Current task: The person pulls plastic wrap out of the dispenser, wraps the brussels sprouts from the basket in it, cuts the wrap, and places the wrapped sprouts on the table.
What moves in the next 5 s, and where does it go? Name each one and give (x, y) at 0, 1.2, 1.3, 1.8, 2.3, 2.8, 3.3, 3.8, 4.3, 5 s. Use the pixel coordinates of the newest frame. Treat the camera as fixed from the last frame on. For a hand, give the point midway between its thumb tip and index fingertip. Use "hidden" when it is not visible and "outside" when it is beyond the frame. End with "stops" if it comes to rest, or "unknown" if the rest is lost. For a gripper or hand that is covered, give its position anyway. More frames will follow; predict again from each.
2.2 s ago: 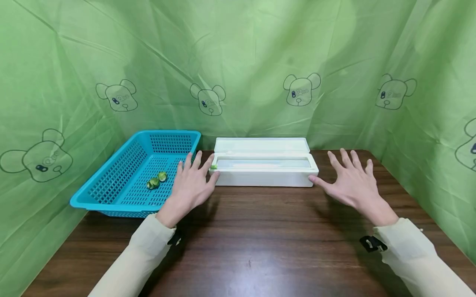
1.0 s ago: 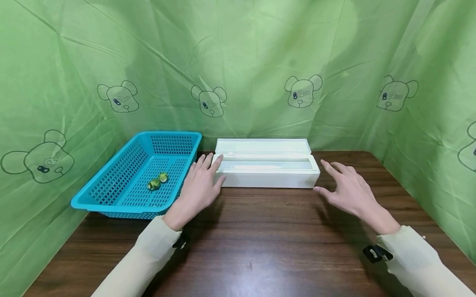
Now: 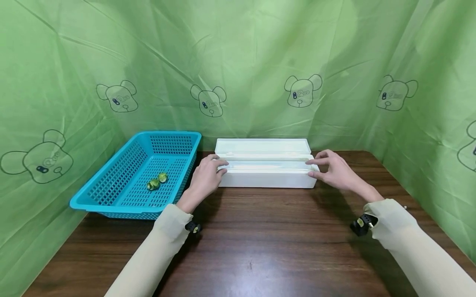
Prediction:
clear plastic wrap: (266, 165) (265, 164) (265, 163) (266, 163) (267, 162) (266, 161) (265, 160) (266, 159) (265, 156) (266, 154)
left hand: (226, 168) (227, 162) (227, 163) (230, 167) (241, 166) (243, 159) (223, 163) (222, 156) (222, 150) (221, 148)
right hand: (309, 170) (306, 161) (305, 160) (305, 156) (304, 157) (305, 154) (305, 153) (306, 153) (308, 148) (312, 145)

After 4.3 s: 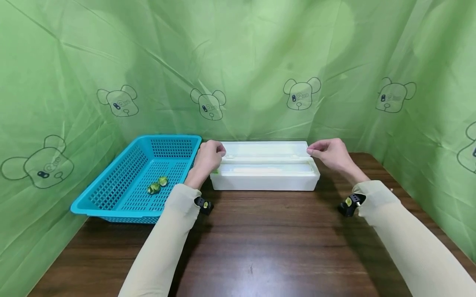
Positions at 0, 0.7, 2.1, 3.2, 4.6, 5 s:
clear plastic wrap: (266, 159) (266, 157) (266, 152) (268, 150) stops
left hand: (222, 153) (221, 151) (217, 144) (215, 138) (210, 135) (209, 139)
right hand: (308, 151) (312, 147) (317, 141) (324, 136) (336, 132) (340, 135)

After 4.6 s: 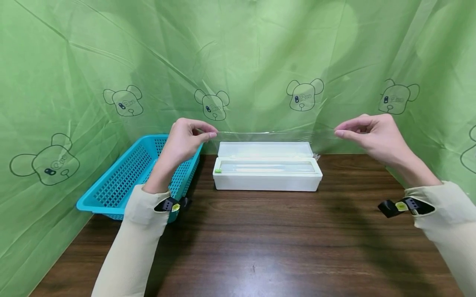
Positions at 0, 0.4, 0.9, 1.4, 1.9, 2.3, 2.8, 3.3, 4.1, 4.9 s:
clear plastic wrap: (271, 147) (272, 149) (273, 154) (274, 165) (274, 178) (273, 189) (272, 197) (271, 202) stops
left hand: (214, 134) (212, 139) (210, 150) (210, 165) (210, 189) (211, 208) (214, 224) (215, 231) (218, 235) (219, 235)
right hand: (339, 132) (343, 136) (349, 149) (353, 166) (349, 190) (346, 208) (340, 223) (334, 232) (328, 237) (325, 238)

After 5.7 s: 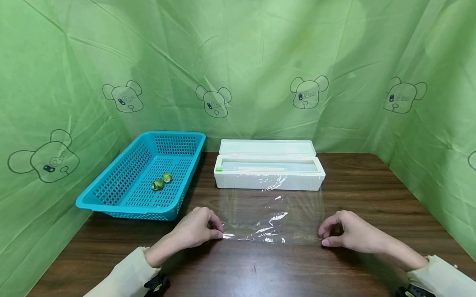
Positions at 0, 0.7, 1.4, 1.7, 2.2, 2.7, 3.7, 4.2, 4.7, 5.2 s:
left hand: (221, 237) (222, 224) (220, 225) (218, 224) (217, 224) (208, 210) (166, 146) (158, 157) (155, 176) (154, 183)
right hand: (321, 242) (318, 229) stops

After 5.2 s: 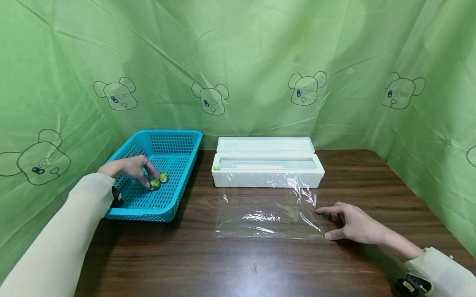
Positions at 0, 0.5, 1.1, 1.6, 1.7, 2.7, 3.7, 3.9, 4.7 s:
brussels sprout: (155, 183) (155, 180) (155, 181) (155, 178) (156, 176) (161, 168) (183, 161) (190, 164) (221, 179)
left hand: (150, 183) (151, 180) (151, 182) (152, 179) (153, 177) (156, 167) (179, 160) (187, 163) (219, 180)

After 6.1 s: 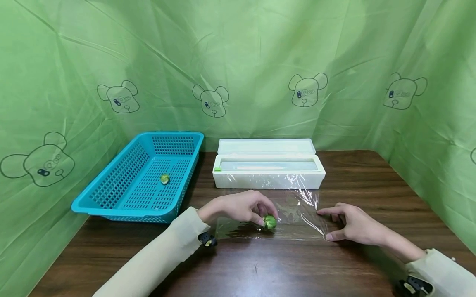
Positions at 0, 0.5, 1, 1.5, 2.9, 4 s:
left hand: (269, 225) (271, 228) (272, 228) (270, 228) (222, 245) (219, 235)
right hand: (321, 227) (320, 227) (320, 227) (321, 226) (327, 246) (327, 240)

